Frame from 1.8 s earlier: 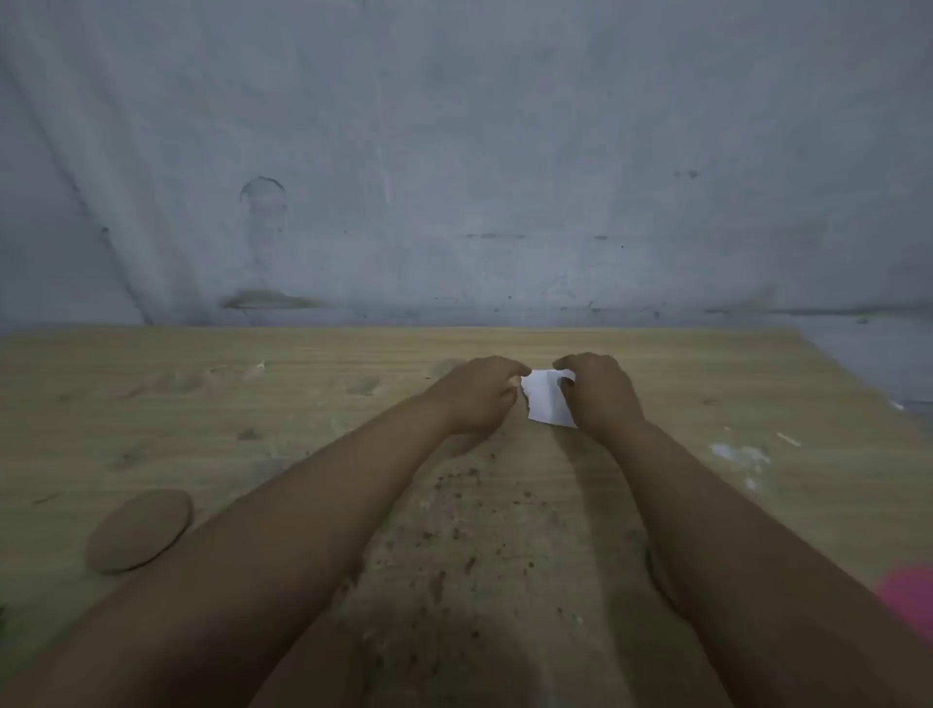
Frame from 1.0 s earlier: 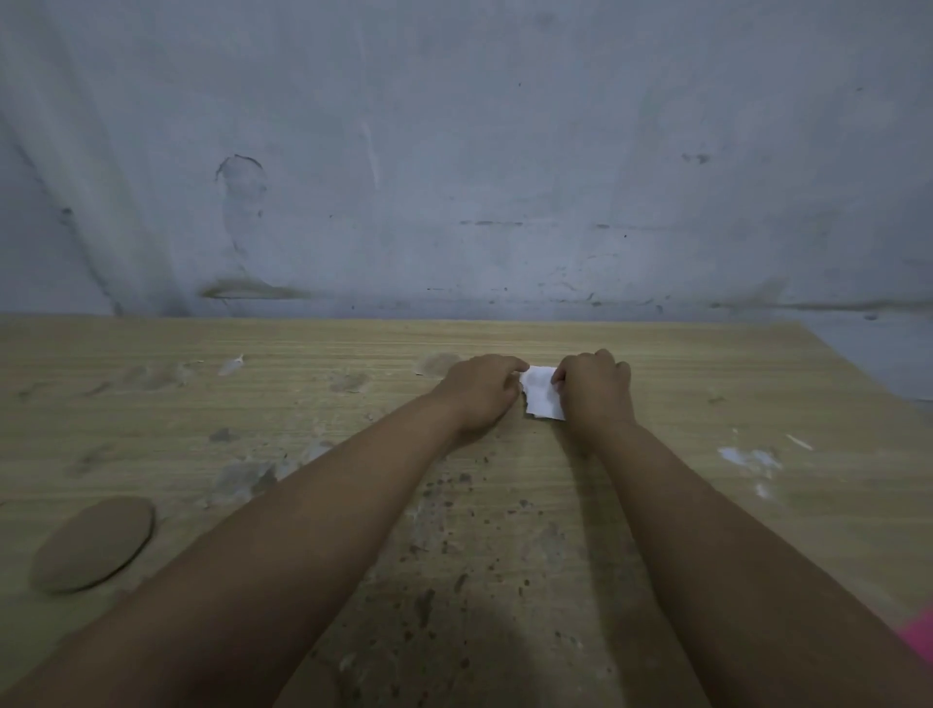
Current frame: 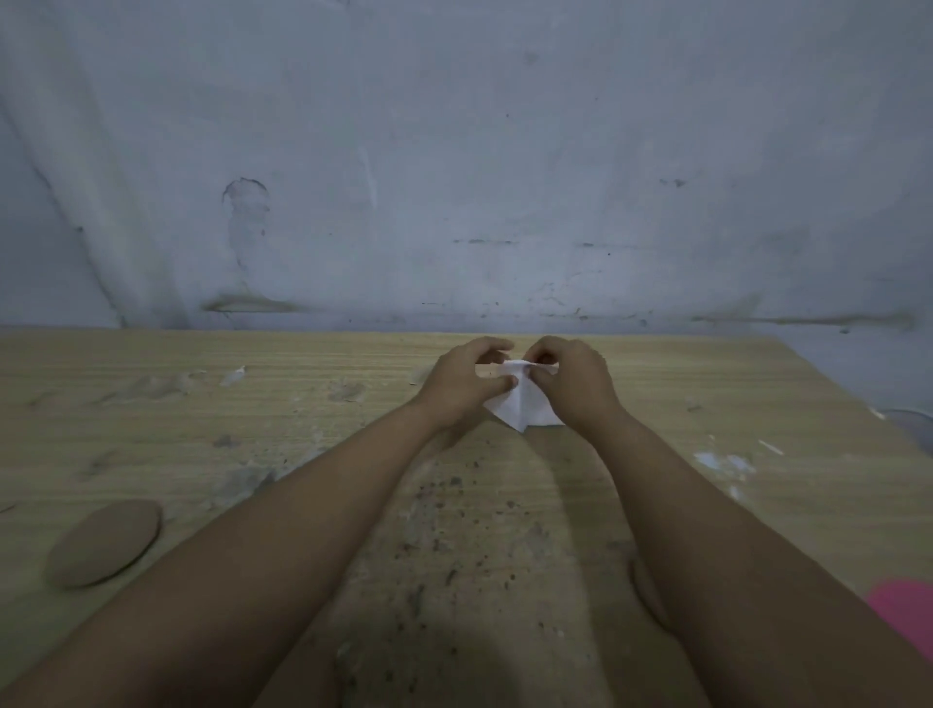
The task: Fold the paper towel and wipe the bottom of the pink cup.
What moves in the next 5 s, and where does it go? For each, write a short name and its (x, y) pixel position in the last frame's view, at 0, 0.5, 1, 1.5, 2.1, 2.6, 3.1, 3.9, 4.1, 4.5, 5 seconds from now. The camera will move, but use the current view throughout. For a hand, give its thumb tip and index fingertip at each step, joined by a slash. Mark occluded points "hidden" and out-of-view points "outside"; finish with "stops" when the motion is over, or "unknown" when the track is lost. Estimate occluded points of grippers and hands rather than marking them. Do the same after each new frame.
white paper towel: (513, 394) (496, 360) (408, 410) (534, 502) outside outside outside outside outside outside outside
pink plastic cup: (904, 613) (904, 613) (904, 613) (904, 613) (904, 613) (904, 613) (904, 613) outside outside outside outside
left hand: (511, 377)/(515, 355) (482, 329)/(465, 347) (369, 371)/(369, 373) (487, 456)/(488, 452) outside outside outside outside/(926, 569) outside outside outside
right hand: (529, 365)/(523, 366) (514, 343)/(518, 346) (460, 360)/(448, 350) (557, 461)/(521, 413) outside outside outside outside outside outside outside

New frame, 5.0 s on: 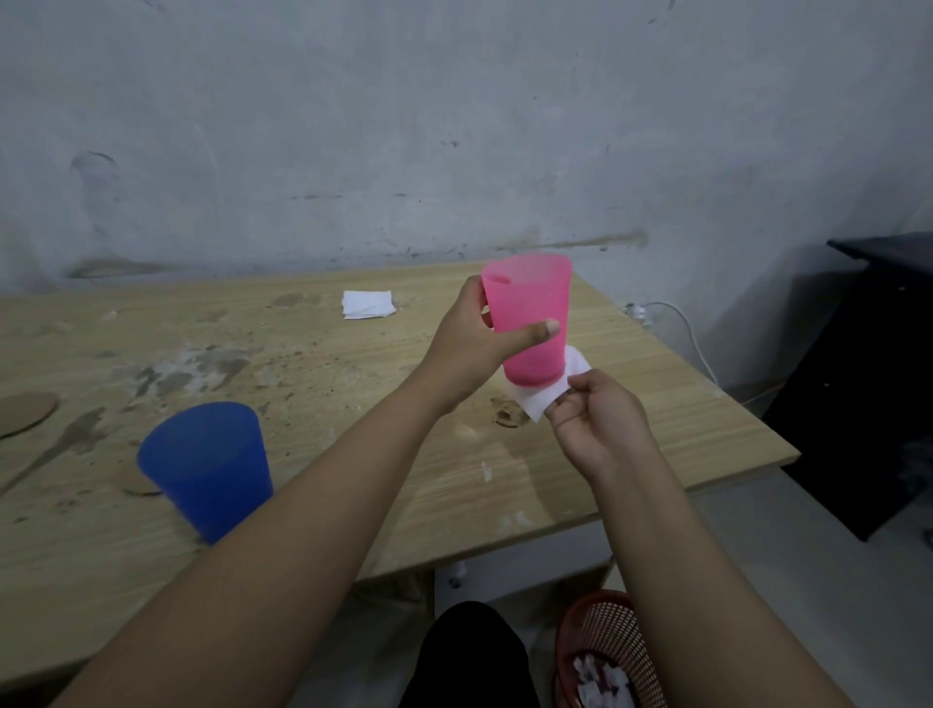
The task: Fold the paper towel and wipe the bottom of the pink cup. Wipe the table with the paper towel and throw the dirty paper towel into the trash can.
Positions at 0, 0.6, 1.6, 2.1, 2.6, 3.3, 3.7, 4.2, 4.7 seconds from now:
white paper towel: (548, 390) (563, 382) (555, 390) (566, 403) (561, 397) (518, 401) (498, 403) (508, 419) (509, 395)
pink plastic cup: (529, 317) (525, 308) (537, 290) (528, 319) (530, 329) stops
left hand: (554, 322)/(513, 273) (550, 314)/(508, 265) (562, 293)/(520, 249) (548, 327)/(502, 291) (547, 351)/(500, 303) (495, 403)/(500, 389) (466, 400)/(473, 388) (490, 410)/(496, 394) (494, 387)/(510, 369)
right hand: (558, 382)/(544, 352) (573, 386)/(554, 355) (578, 397)/(566, 366) (589, 396)/(574, 384) (582, 389)/(559, 374) (541, 384)/(515, 370) (521, 403)/(505, 379) (550, 402)/(518, 398) (529, 409)/(517, 391)

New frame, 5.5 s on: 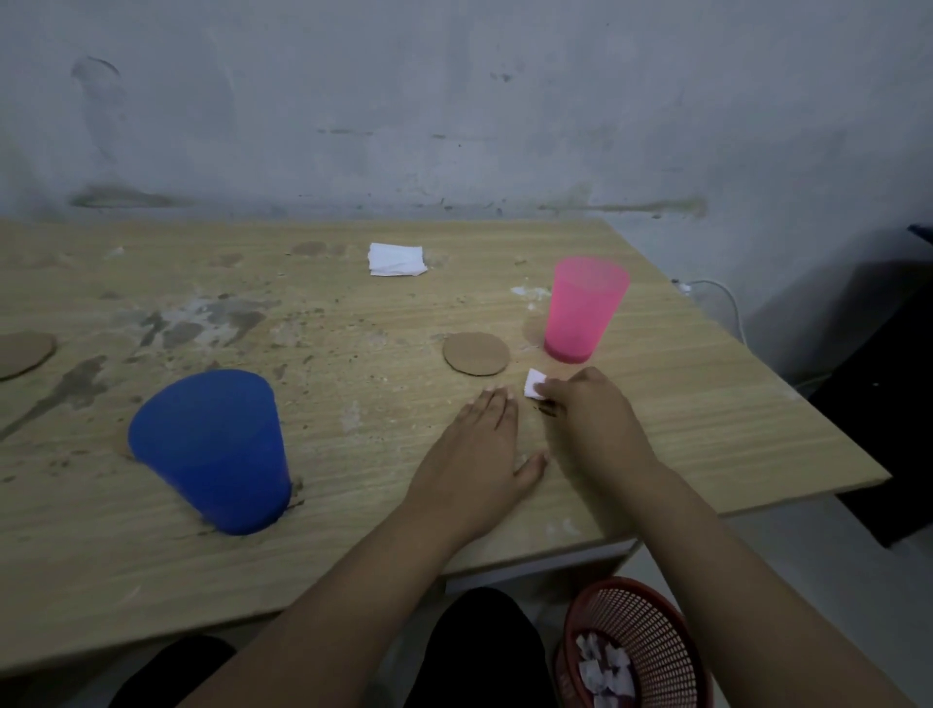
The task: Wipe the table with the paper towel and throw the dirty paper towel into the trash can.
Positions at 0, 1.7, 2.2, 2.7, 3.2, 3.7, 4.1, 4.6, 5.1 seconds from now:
white paper towel: (536, 384) (569, 393) (544, 395) (519, 397) (587, 403) (586, 361) (583, 370) (590, 389) (593, 374)
left hand: (547, 444)/(516, 379) (548, 446)/(514, 381) (552, 450)/(514, 380) (551, 452)/(515, 384) (516, 395)/(524, 373) (564, 360)/(563, 354) (563, 367)/(560, 359) (556, 378)/(592, 374) (575, 371)/(577, 363)
right hand: (542, 398)/(527, 381) (586, 416)/(578, 392) unknown

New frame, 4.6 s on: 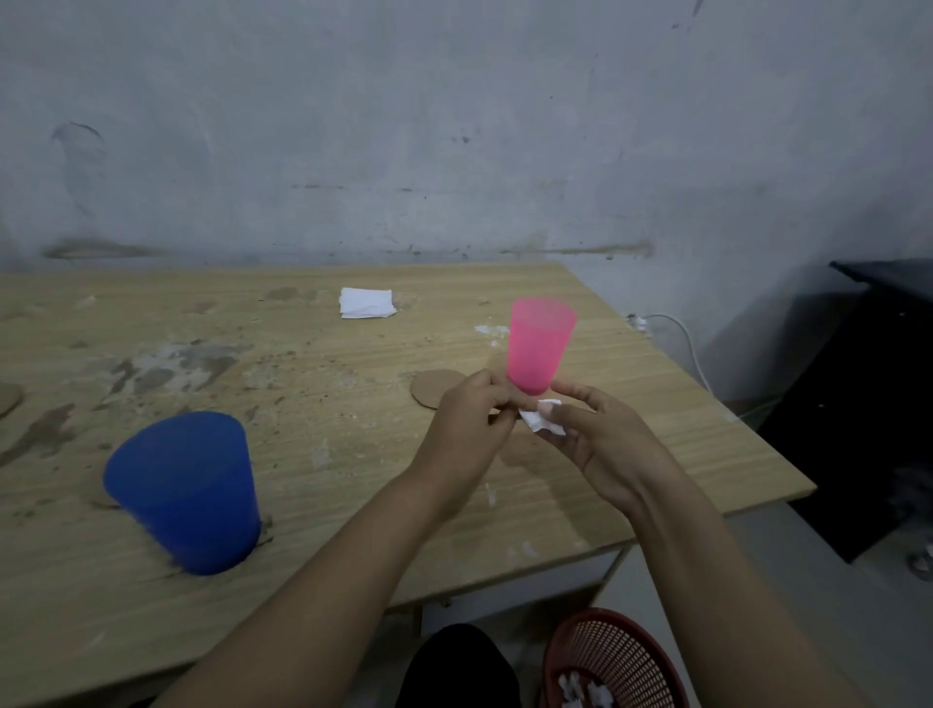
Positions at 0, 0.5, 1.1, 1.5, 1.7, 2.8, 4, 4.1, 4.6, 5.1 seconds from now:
white paper towel: (542, 418) (545, 404) (529, 428) (534, 424) (521, 436) (519, 423) (531, 426) (523, 431) (628, 486) (736, 568)
left hand: (512, 409)/(543, 404) (529, 401)/(529, 394) (522, 457)/(493, 407) (523, 460)/(489, 406) (521, 470)/(486, 407) (520, 475)/(473, 405) (519, 474)/(474, 410) (514, 470)/(475, 411) (594, 489)/(595, 445) (724, 543)/(738, 544)
right hand: (541, 407)/(538, 385) (544, 410)/(541, 398) (539, 442)/(522, 422) (543, 437)/(522, 412) (534, 454)/(512, 438) (530, 438)/(513, 427) (533, 430)/(528, 435) (533, 442)/(519, 439) (648, 485)/(631, 479) (744, 574)/(729, 546)

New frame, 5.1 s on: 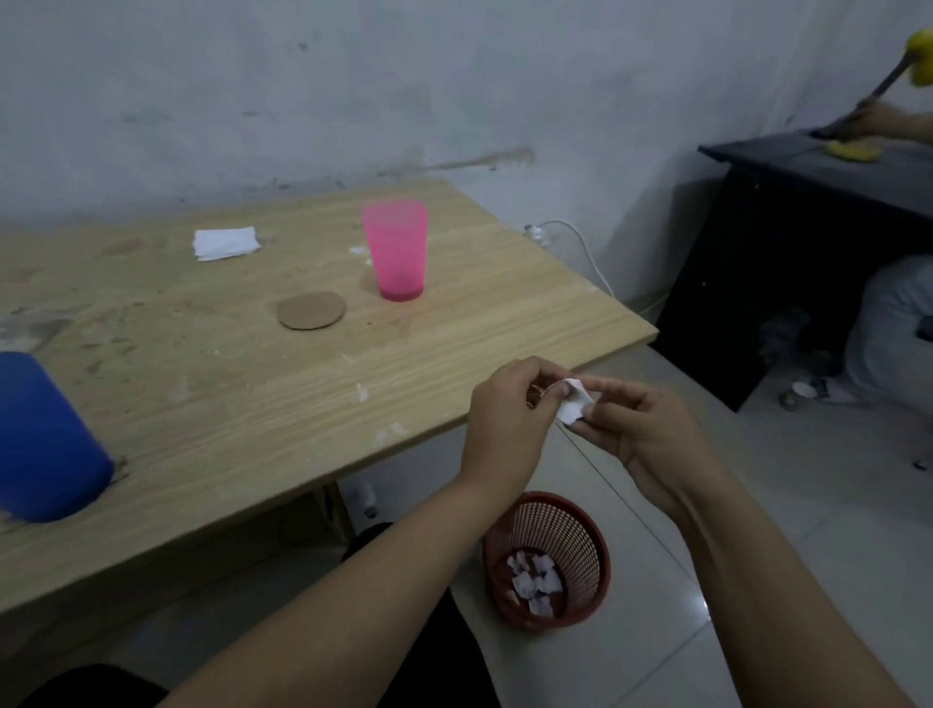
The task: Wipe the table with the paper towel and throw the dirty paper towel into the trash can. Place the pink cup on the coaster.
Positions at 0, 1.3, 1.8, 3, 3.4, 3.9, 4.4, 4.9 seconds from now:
white paper towel: (574, 401) (548, 534) hidden hidden hidden hidden hidden hidden
round cardboard coaster: (312, 309) (312, 309) (312, 309) (312, 309) (312, 309) (318, 311) (324, 274) (325, 246)
left hand: (562, 384)/(573, 381) (540, 527)/(547, 501) (544, 504)/(557, 459) (313, 352)/(305, 307) (301, 336)/(292, 296) (342, 322)/(289, 280) (342, 281)/(286, 240) (339, 257)/(287, 221)
right hand: (582, 406)/(569, 386) (551, 533)/(551, 526) (561, 493)/(561, 471) (325, 339)/(321, 315) (352, 316)/(348, 305) (398, 278)/(423, 265) (402, 305)/(410, 291) (391, 322)/(389, 313)

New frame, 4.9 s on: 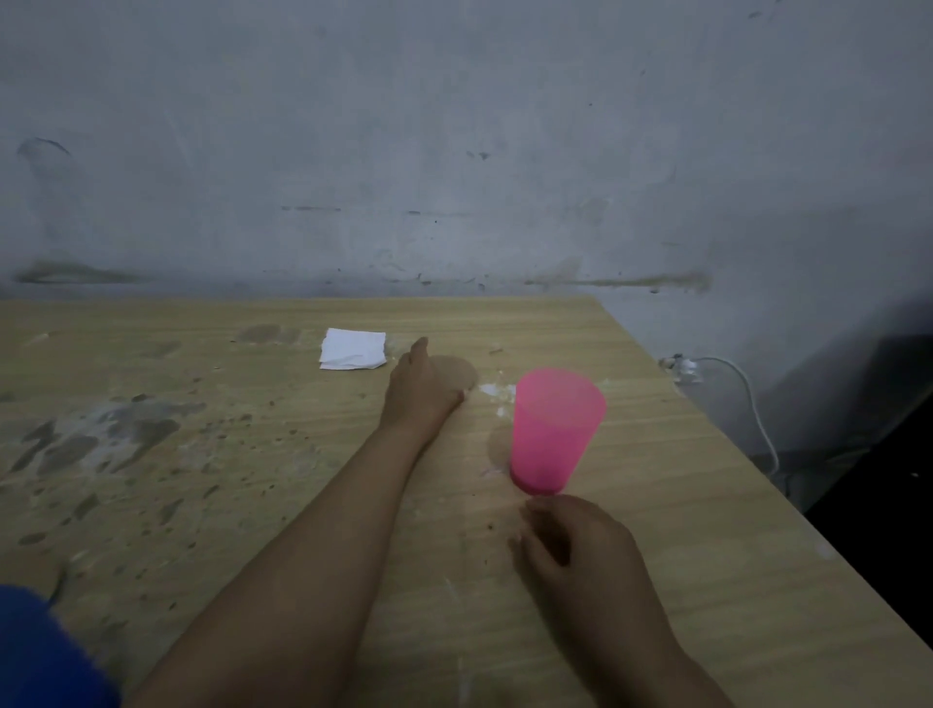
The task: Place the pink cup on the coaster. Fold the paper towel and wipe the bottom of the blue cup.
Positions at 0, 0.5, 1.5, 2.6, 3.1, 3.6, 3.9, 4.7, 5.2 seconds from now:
pink plastic cup: (553, 429) (553, 429) (501, 332) (455, 336) stops
left hand: (465, 393)/(419, 338) (468, 428)/(418, 359) (470, 481)/(454, 429) (470, 480)/(455, 425) (457, 466)/(443, 416) (411, 596)/(416, 513) (196, 410)/(231, 331) (292, 346)/(313, 326) (302, 346)/(317, 329)
right hand: (518, 540)/(518, 521) (532, 533)/(541, 543) (471, 343)/(515, 308) (432, 353)/(468, 312) (442, 385)/(496, 338) (398, 486)/(389, 469) (290, 407)/(286, 400) (350, 333)/(351, 320) (365, 336)/(355, 329)

